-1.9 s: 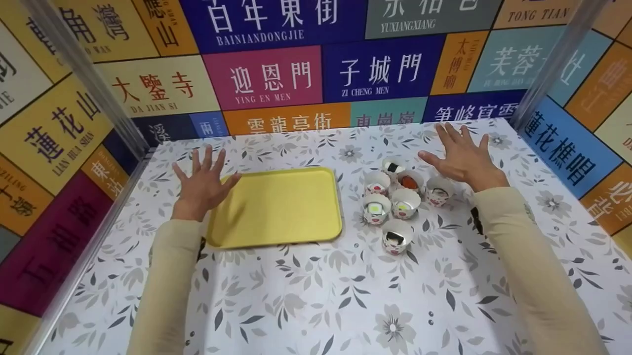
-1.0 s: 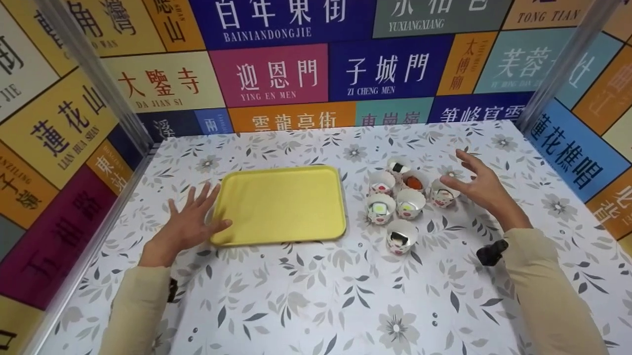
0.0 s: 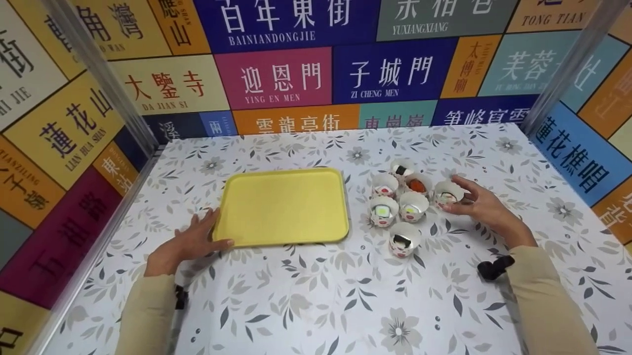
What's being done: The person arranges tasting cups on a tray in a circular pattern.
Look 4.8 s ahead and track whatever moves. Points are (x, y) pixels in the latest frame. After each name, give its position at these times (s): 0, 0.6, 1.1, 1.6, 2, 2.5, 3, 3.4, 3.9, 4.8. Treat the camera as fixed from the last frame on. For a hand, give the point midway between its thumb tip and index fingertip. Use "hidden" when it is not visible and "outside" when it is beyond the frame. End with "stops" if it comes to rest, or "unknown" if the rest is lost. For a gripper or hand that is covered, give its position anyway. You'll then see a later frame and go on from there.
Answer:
paper tasting cup with white sushi roll: (447, 196) (446, 196) (451, 188) (446, 177) (433, 169) (405, 161) (376, 162) (355, 165) (327, 173) (299, 174)
right hand: (453, 187) (450, 187) (451, 178) (447, 168) (434, 159) (407, 152) (379, 155) (359, 158) (331, 165) (303, 171)

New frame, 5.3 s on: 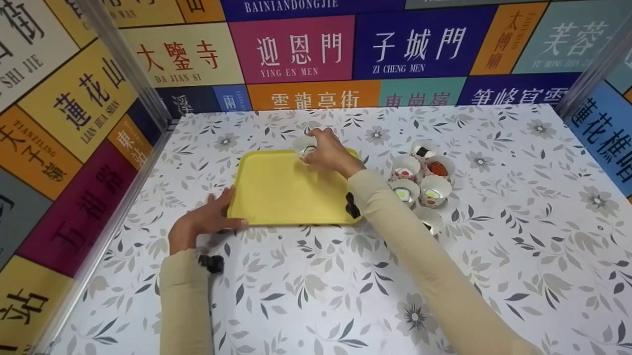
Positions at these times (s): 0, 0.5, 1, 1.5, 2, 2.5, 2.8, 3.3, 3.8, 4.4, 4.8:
right hand: (312, 144) (306, 147) (308, 146) (314, 138) (328, 129) (349, 131) (358, 132) (375, 144) (399, 167) (423, 189) (429, 204)

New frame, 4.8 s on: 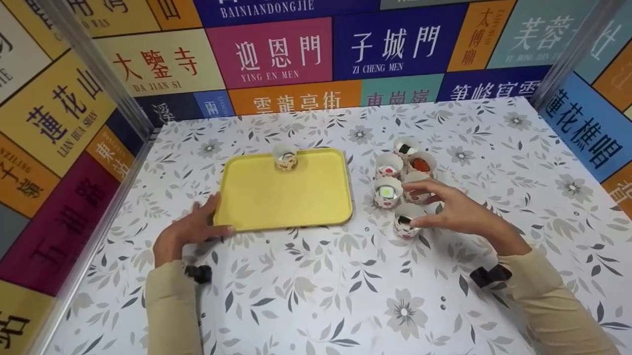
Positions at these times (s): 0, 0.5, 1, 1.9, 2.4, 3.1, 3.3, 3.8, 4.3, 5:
paper tasting cup with dark seaweed sushi: (409, 222) (409, 222) (411, 221) (410, 222) (403, 222) (383, 217) (375, 209) (351, 199) (333, 191) (310, 181)
right hand: (412, 200) (410, 210) (412, 212) (406, 217) (399, 217) (382, 211) (374, 203) (351, 192) (335, 182) (312, 174)

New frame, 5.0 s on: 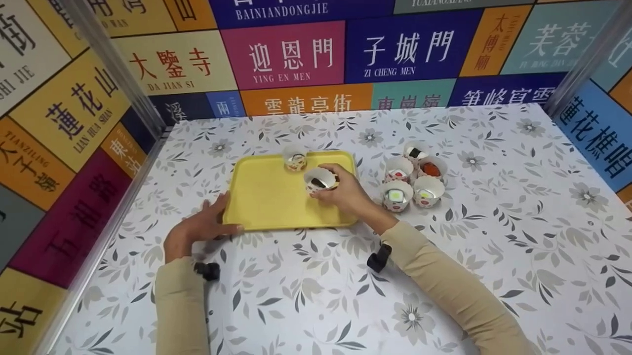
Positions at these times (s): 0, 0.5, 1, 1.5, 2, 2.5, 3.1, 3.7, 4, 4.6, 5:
paper tasting cup with dark seaweed sushi: (320, 182) (314, 171) stops
right hand: (322, 176) (318, 166) (319, 164) (320, 165) (320, 163) (321, 160) (323, 159) (336, 155) (348, 157) (375, 157) (389, 161)

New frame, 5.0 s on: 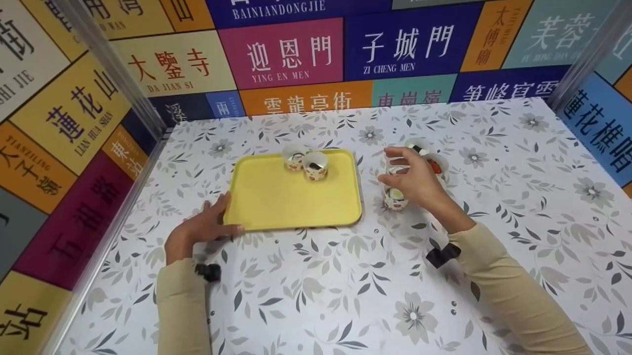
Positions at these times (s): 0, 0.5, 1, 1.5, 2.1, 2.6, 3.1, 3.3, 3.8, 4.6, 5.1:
right hand: (389, 159) (409, 160) (431, 158) (445, 166) (441, 179) (441, 182) (436, 184) (434, 184) (431, 184) (435, 177) (432, 175)

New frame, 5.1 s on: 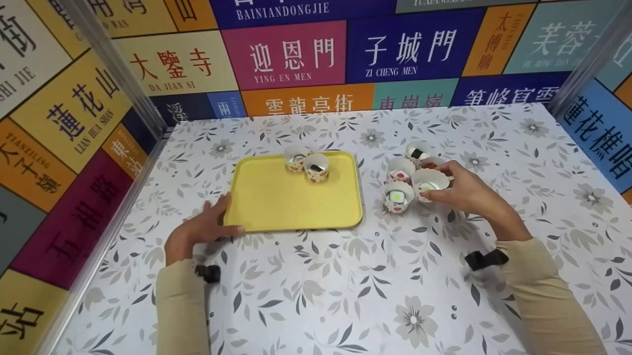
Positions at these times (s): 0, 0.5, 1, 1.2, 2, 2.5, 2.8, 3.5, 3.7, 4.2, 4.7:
paper tasting cup with yellow-centered sushi: (430, 184) (426, 184) (413, 186) (406, 188) (363, 182) (342, 185) (333, 184) (323, 185) stops
right hand: (434, 178) (428, 177) (417, 179) (412, 181) (368, 178) (348, 179) (338, 178) (329, 181) stops

